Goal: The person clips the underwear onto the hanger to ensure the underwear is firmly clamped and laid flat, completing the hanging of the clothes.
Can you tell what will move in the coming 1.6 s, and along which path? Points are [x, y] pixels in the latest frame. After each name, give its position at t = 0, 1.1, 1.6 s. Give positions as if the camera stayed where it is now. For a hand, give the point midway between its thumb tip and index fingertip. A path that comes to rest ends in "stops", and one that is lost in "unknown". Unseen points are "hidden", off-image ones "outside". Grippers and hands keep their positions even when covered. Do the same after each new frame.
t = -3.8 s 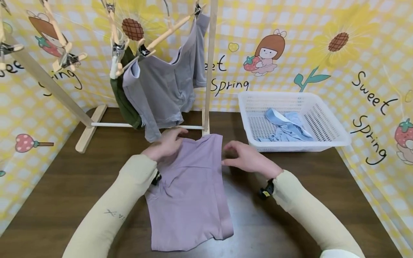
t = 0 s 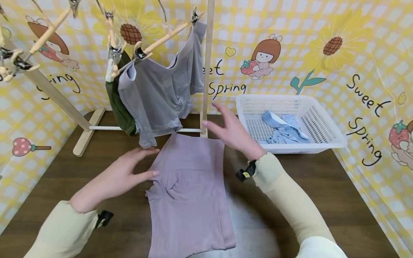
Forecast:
right hand: [202, 112] [196, 71] unknown

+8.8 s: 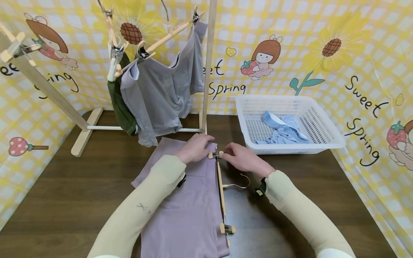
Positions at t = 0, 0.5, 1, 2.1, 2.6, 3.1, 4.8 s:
purple boxer underwear: [183, 199] [182, 200] [182, 200] [183, 199] [183, 199] [183, 198] [175, 186]
wooden clip hanger: [221, 187] [221, 187] [219, 188] [224, 190] [222, 186] [223, 186] [217, 174]
left hand: [204, 143] [203, 147] [203, 148] [198, 150] [197, 149] [192, 148] [146, 135]
right hand: [217, 152] [215, 153] [213, 152] [211, 152] [212, 150] [211, 148] [210, 140]

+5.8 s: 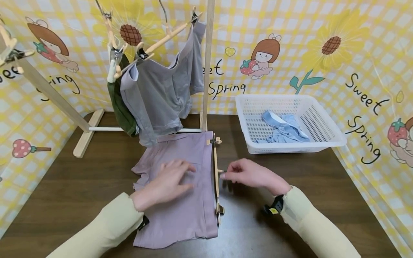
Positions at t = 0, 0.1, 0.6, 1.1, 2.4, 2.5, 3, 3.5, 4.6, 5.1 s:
wooden clip hanger: [216, 173] [216, 173] [215, 172] [214, 173] [224, 170] [223, 171] [222, 167] [222, 166] [219, 170] [218, 170]
left hand: [188, 176] [193, 188] [201, 225] [201, 226] [201, 227] [201, 228] [205, 217] [204, 219] [215, 170] [216, 171]
right hand: [218, 176] [219, 187] [214, 206] [212, 209] [232, 210] [231, 210] [231, 201] [230, 200] [228, 203] [229, 191]

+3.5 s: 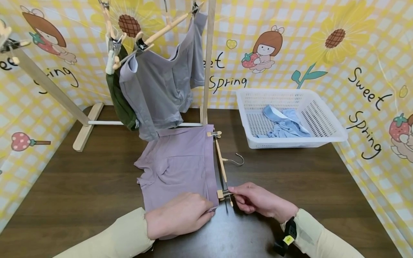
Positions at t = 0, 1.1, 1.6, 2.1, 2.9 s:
purple boxer underwear: [179, 179] [183, 183] [182, 183] [180, 183] [174, 187]
wooden clip hanger: [222, 161] [219, 165] [218, 165] [212, 158] [190, 150]
left hand: [204, 213] [215, 165] [216, 166] [213, 157] [193, 147]
right hand: [230, 195] [228, 198] [229, 186] [224, 182] [208, 143]

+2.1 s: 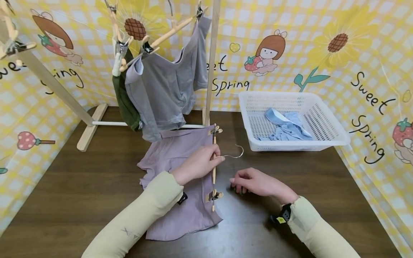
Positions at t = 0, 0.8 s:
wooden clip hanger: [214, 159] [193, 151]
left hand: [215, 158] [196, 149]
right hand: [226, 183] [210, 145]

